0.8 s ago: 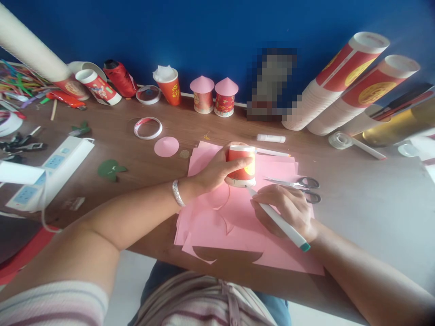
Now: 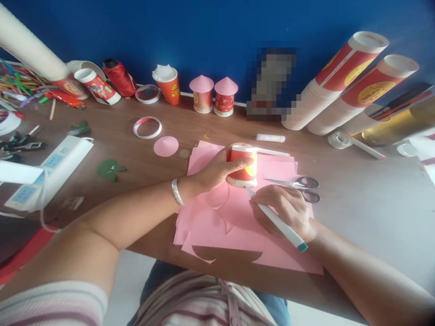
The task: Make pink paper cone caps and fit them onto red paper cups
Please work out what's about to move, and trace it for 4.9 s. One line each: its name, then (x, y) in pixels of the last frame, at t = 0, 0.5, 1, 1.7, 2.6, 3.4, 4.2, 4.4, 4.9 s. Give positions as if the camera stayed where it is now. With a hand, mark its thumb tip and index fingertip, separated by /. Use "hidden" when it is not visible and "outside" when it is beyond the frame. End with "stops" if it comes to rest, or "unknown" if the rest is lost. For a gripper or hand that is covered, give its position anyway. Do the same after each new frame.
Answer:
white marker with green end: (277, 220) (279, 219) (274, 223) (272, 223) (274, 223) (269, 223) (272, 230) (274, 227) (268, 225)
left hand: (254, 161)/(250, 159) (255, 161)/(251, 158) (258, 163)/(250, 151) (261, 165)/(251, 154) (259, 165)/(249, 154) (260, 166)/(249, 153) (262, 169)/(249, 155) (257, 162)/(248, 151) (251, 155)/(249, 150)
right hand: (258, 198)/(254, 204) (257, 197)/(254, 201) (254, 201)/(250, 206) (253, 201)/(248, 206) (254, 200)/(251, 206) (251, 201)/(248, 206) (253, 207)/(247, 211) (255, 203)/(250, 212) (254, 206)/(247, 213)

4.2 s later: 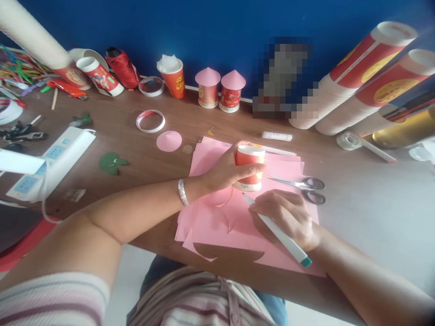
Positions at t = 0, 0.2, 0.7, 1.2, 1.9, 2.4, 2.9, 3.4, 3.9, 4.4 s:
white marker with green end: (277, 231) (281, 229) (274, 226) (282, 218) (285, 217) (279, 220) (277, 218) (277, 227) (278, 221) (275, 224)
left hand: (269, 168)/(255, 153) (264, 161)/(254, 148) (259, 153)/(256, 147) (260, 157)/(254, 149) (260, 157)/(254, 150) (261, 159)/(254, 151) (264, 162)/(256, 151) (264, 163)/(257, 150) (256, 155)/(254, 143) (263, 162)/(256, 144)
right hand: (258, 206)/(252, 211) (260, 203)/(255, 212) (259, 206)/(252, 213) (261, 196)/(257, 201) (264, 194)/(261, 200) (259, 198)/(256, 204) (257, 196)/(255, 201) (259, 204)/(254, 210) (261, 200)/(255, 208) (258, 202)/(252, 212)

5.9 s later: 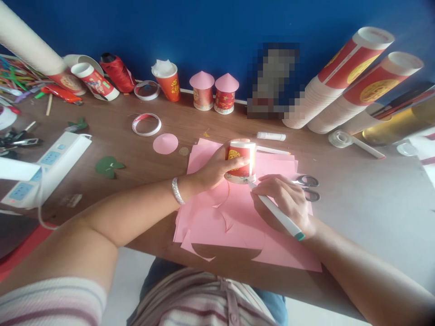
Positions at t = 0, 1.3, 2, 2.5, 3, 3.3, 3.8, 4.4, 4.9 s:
left hand: (250, 159)/(250, 145) (253, 161)/(251, 144) (250, 159)/(251, 141) (248, 152)/(249, 149) (257, 160)/(246, 160) (253, 158)/(251, 151) stops
right hand: (258, 190)/(254, 195) (254, 194)/(251, 200) (257, 197)/(252, 206) (256, 195)/(250, 205) (256, 197)/(250, 208) (259, 193)/(255, 202) (257, 193)/(254, 198) (260, 191)/(257, 198) (257, 195)/(253, 202)

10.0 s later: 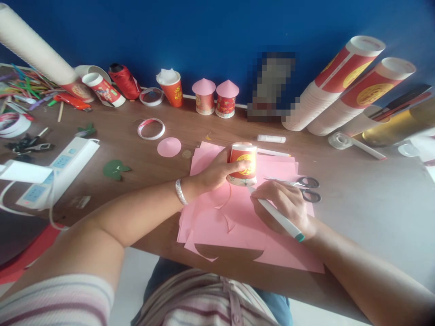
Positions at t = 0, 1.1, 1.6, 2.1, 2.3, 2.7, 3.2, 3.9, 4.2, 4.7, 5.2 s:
white marker with green end: (277, 214) (277, 217) (274, 219) (271, 221) (276, 217) (278, 213) (276, 212) (278, 211) (280, 212) (275, 214) (275, 213)
left hand: (253, 164)/(252, 152) (251, 162)/(251, 150) (248, 158)/(250, 142) (256, 165)/(249, 157) stops
right hand: (258, 196)/(254, 201) (260, 198)/(253, 207) (257, 199)/(251, 209) (256, 203)/(249, 213) (258, 198)/(254, 207) (259, 195)/(255, 200) (258, 194)/(256, 200) (262, 191)/(257, 197) (263, 193)/(258, 200) (259, 195)/(254, 202) (258, 195)/(253, 201)

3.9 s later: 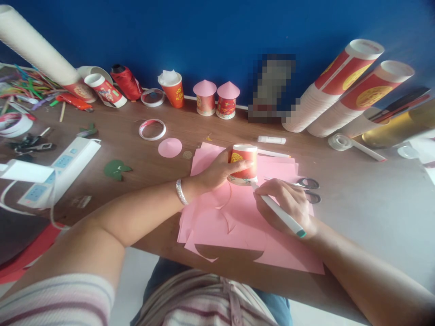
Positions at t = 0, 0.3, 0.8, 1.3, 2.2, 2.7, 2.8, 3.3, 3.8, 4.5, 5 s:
white marker with green end: (279, 212) (281, 213) (276, 214) (276, 214) (275, 221) (273, 217) (272, 217) (272, 222) (275, 219) (286, 182) (297, 159)
left hand: (255, 162)/(249, 159) (255, 162)/(250, 159) (256, 165)/(248, 160) (257, 164)/(249, 157) (256, 166)/(250, 159) (252, 160)/(251, 149) (250, 158)/(251, 148) (257, 163)/(250, 155) (247, 156)/(254, 155) (240, 152)/(250, 146) (250, 174)/(255, 147)
right hand: (263, 192)/(257, 198) (264, 194)/(258, 200) (259, 196)/(254, 202) (258, 196)/(254, 201) (257, 200)/(252, 207) (257, 198)/(251, 207) (257, 199)/(251, 207) (255, 203)/(248, 213) (257, 202)/(250, 207) (273, 186)/(268, 160) (284, 153)/(287, 155)

